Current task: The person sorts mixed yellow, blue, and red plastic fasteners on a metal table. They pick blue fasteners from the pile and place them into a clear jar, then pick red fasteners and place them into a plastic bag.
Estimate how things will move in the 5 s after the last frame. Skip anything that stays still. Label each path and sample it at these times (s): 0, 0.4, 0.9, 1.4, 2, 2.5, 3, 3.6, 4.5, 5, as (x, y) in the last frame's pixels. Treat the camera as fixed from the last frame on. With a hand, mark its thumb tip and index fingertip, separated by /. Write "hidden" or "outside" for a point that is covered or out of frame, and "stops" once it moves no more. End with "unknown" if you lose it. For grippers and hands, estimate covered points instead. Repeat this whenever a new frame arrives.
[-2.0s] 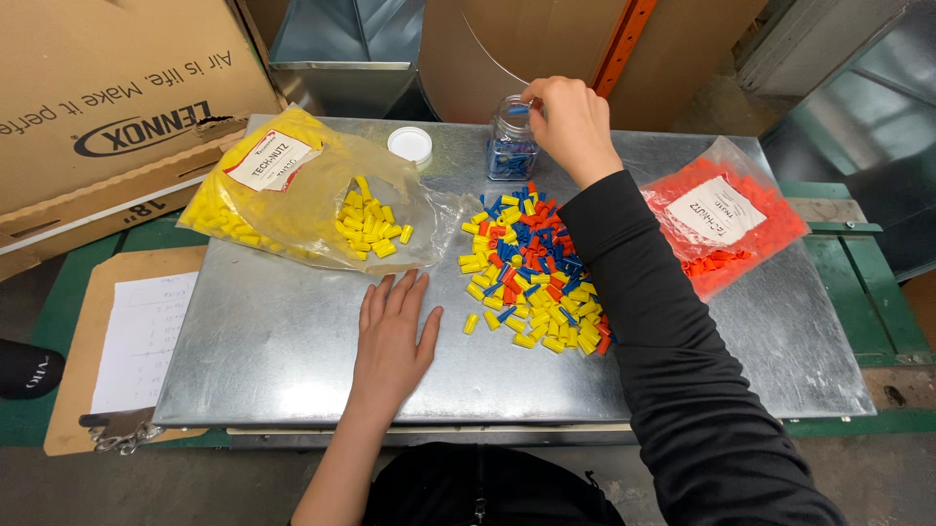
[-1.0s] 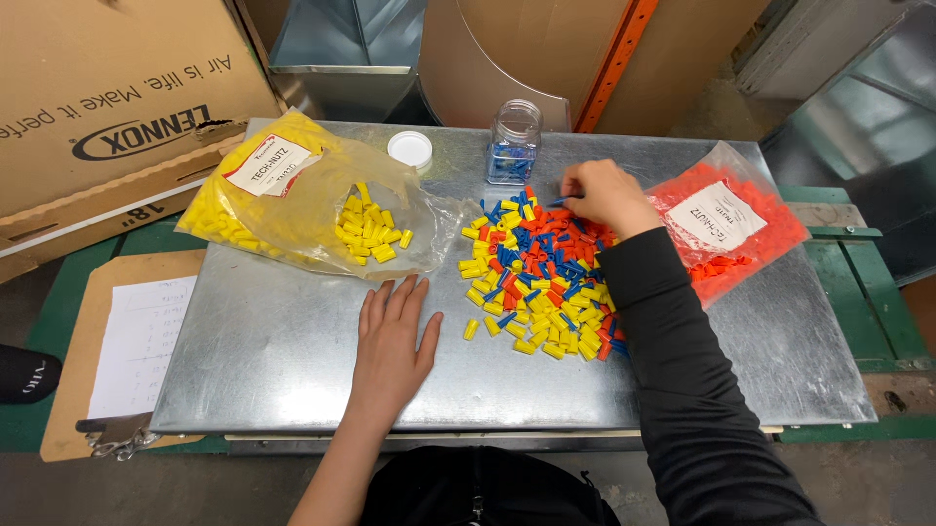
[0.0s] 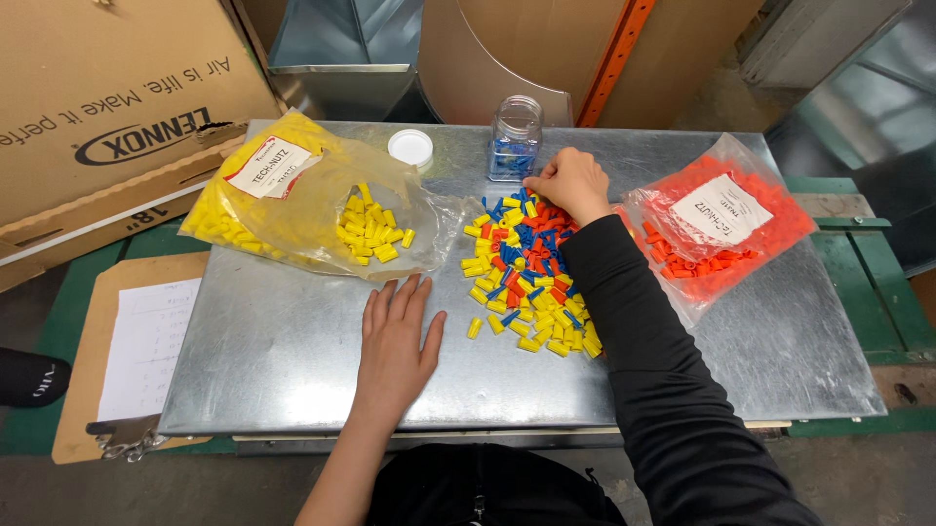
red plastic fastener: (529, 188) (578, 181) (681, 261) hidden hidden hidden hidden hidden hidden hidden
right hand: (531, 183)/(539, 188) (570, 191)/(579, 185) (692, 271)/(684, 257) (671, 279)/(664, 270) (654, 253)/(642, 244) (665, 240)/(656, 221) (619, 253)/(614, 241) (721, 260)/(735, 259) (556, 271)/(558, 257) (692, 268)/(700, 260)

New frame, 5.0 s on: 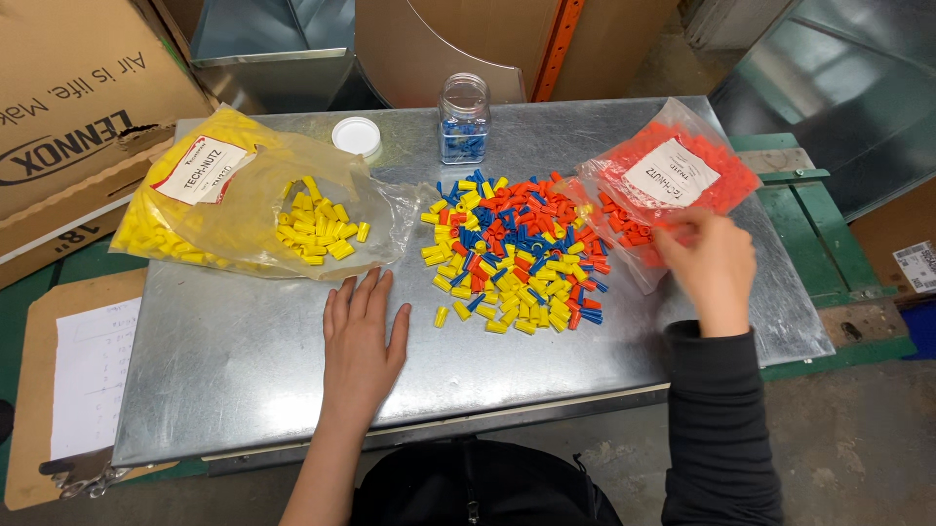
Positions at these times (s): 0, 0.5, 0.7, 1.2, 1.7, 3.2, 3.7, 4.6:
right hand: (648, 235)/(654, 226) (676, 219)/(680, 218) (615, 216)/(620, 208) (586, 223)/(585, 205) (667, 215)/(678, 211) (661, 219)/(674, 215) (570, 204)/(562, 190) (666, 230)/(666, 224)

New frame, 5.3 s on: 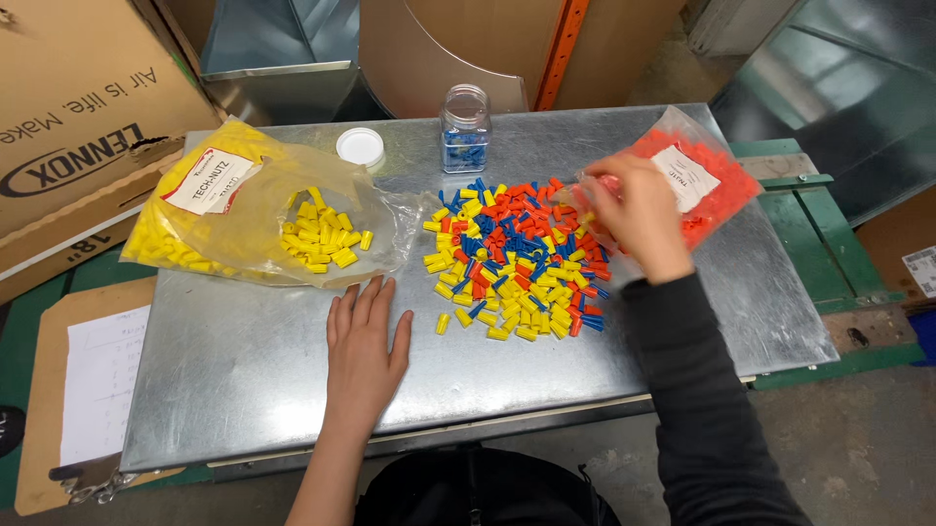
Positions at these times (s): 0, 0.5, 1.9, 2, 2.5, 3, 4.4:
right hand: (604, 184)/(602, 174) (582, 170)/(577, 156) (593, 253)/(594, 244) (591, 253)/(591, 245) (669, 234)/(675, 232) (608, 291)/(609, 289) (568, 231)/(535, 204)

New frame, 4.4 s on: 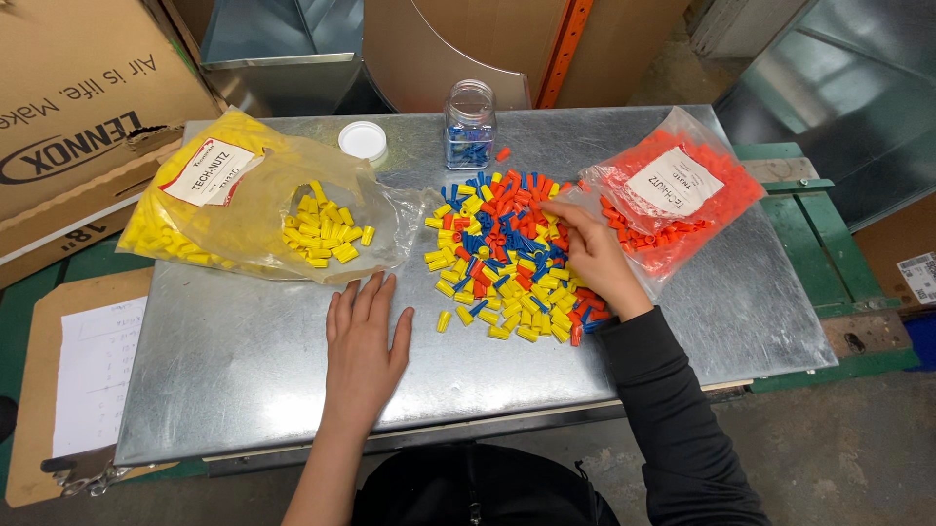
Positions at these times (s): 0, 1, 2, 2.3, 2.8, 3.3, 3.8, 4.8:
right hand: (571, 232)/(539, 204) (592, 231)/(590, 208) (513, 162)/(512, 157) (514, 169)/(513, 169) (555, 186)/(554, 170) (655, 218)/(660, 212) (516, 180)/(516, 177) (653, 222)/(661, 220)

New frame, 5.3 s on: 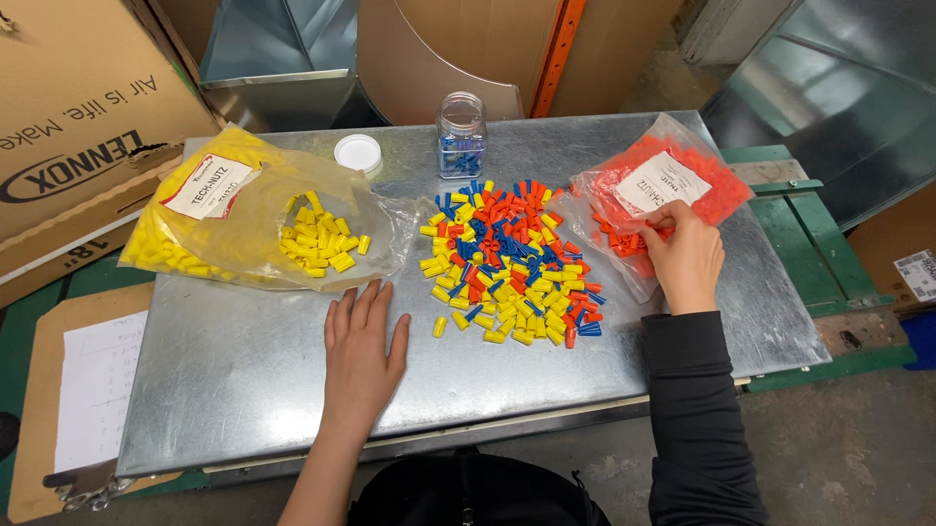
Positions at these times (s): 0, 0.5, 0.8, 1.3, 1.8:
right hand: (644, 231)/(656, 223) (651, 212)/(667, 214) (648, 210)/(663, 208) (654, 224)/(670, 227) (600, 321)/(596, 306)

